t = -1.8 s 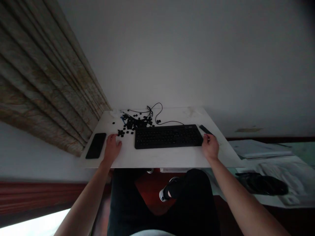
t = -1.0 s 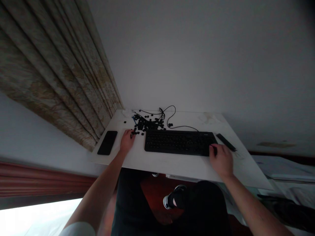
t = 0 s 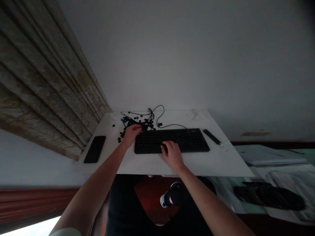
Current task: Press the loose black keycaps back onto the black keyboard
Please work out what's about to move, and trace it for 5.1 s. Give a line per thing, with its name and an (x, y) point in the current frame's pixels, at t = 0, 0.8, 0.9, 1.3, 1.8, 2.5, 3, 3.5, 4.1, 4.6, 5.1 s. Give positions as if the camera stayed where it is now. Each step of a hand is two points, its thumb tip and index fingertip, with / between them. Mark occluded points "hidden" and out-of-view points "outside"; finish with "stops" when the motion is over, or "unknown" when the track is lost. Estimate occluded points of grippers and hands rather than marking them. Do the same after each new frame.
wide black keycap: (138, 128) (167, 146) (167, 146) (165, 151) (157, 154) (147, 140) (148, 141) (144, 143) (139, 144) stops
left hand: (141, 130)/(142, 127) (166, 147)/(167, 146) (166, 149)/(167, 146) (167, 155)/(163, 148) (156, 156)/(156, 155) (133, 147)/(139, 146) (136, 148)/(140, 146) (132, 145)/(136, 142) (135, 144)/(137, 145) stops
right hand: (162, 147)/(162, 144) (168, 150)/(167, 142) (169, 151)/(168, 143) (167, 156)/(166, 152) (158, 156)/(157, 156) (147, 142)/(148, 142) (150, 143)/(151, 143) (146, 145)/(145, 144) (140, 145)/(140, 145) stops

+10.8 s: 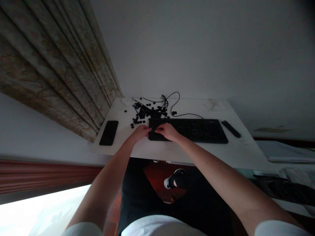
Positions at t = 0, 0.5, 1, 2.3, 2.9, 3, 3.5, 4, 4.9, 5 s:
left hand: (151, 129)/(149, 133) (151, 131)/(149, 133) (150, 132)/(149, 133) (152, 132)/(149, 133) (152, 128)/(149, 133) (153, 129)/(149, 133) (154, 130)/(149, 133) (154, 130)/(149, 132) (136, 124)/(133, 117) (135, 122)/(132, 116)
right hand: (156, 131)/(155, 132) (155, 133)/(155, 133) (155, 133)/(154, 134) (153, 135)/(156, 132) (163, 130)/(165, 132) (168, 132)/(169, 135) (173, 134)/(173, 136) (173, 135)/(173, 136) (175, 133)/(174, 134) (174, 133)/(174, 133)

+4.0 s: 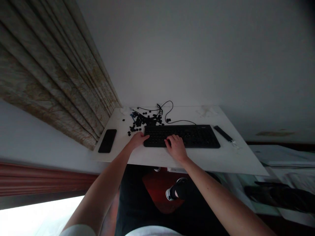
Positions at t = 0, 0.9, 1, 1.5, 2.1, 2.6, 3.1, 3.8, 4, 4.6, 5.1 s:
long black keycap: hidden hidden hidden hidden hidden hidden hidden (151, 118) (153, 120) (168, 136) (175, 145)
left hand: (149, 137)/(144, 139) (132, 131)/(130, 125) (131, 130)/(129, 124) (139, 128)/(137, 123) (145, 123)/(148, 121) (142, 124)/(144, 123) (143, 123)/(145, 122) (141, 127)/(143, 126) (144, 127)/(145, 125) (169, 139)/(172, 134) (175, 149)/(174, 147)
right hand: (166, 140)/(167, 142) (167, 139)/(167, 140) (167, 139)/(167, 139) (148, 124)/(149, 122) (156, 122)/(153, 121) (156, 121)/(154, 118) (155, 122)/(154, 120) (153, 120)/(152, 120) (154, 114)/(153, 116) (175, 137)/(173, 135) (180, 147)/(177, 142)

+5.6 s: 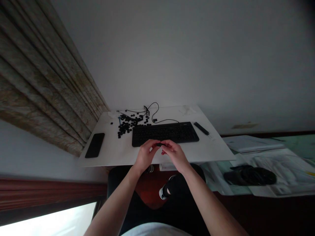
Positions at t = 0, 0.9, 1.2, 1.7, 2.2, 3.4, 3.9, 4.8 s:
long black keycap: (160, 144) (171, 134) (171, 132) (172, 133) (172, 132) (171, 133) (172, 133) (169, 133)
left hand: (158, 147)/(161, 143) (166, 138)/(167, 133) (165, 132)/(167, 132) (170, 132)/(169, 132) (170, 131)/(169, 133) (166, 131)/(168, 131) (171, 133)/(169, 132) (170, 132)/(169, 132)
right hand: (161, 147)/(161, 144) (172, 135)/(173, 135) (172, 132)/(174, 133) (172, 133)/(173, 132) (173, 133)/(173, 133) (175, 129)/(175, 131) (177, 137)/(175, 135) (173, 140)/(171, 136)

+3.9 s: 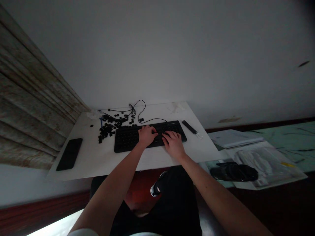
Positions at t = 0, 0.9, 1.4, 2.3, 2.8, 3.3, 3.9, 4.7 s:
short black keycap: hidden hidden hidden (128, 119) (134, 141) (134, 147) (135, 149) (147, 152)
left hand: (157, 134)/(155, 133) (156, 134)/(155, 133) (124, 126)/(127, 123) (126, 116)/(128, 117) (131, 140)/(133, 138) (132, 151)/(132, 143) (133, 153)/(131, 147) (147, 151)/(147, 150)
right hand: (163, 139)/(161, 136) (159, 143)/(157, 137) (159, 143)/(156, 138) (160, 139)/(162, 135) (154, 141)/(155, 138) (135, 155)/(134, 145) (137, 154)/(137, 150) (147, 155)/(148, 151)

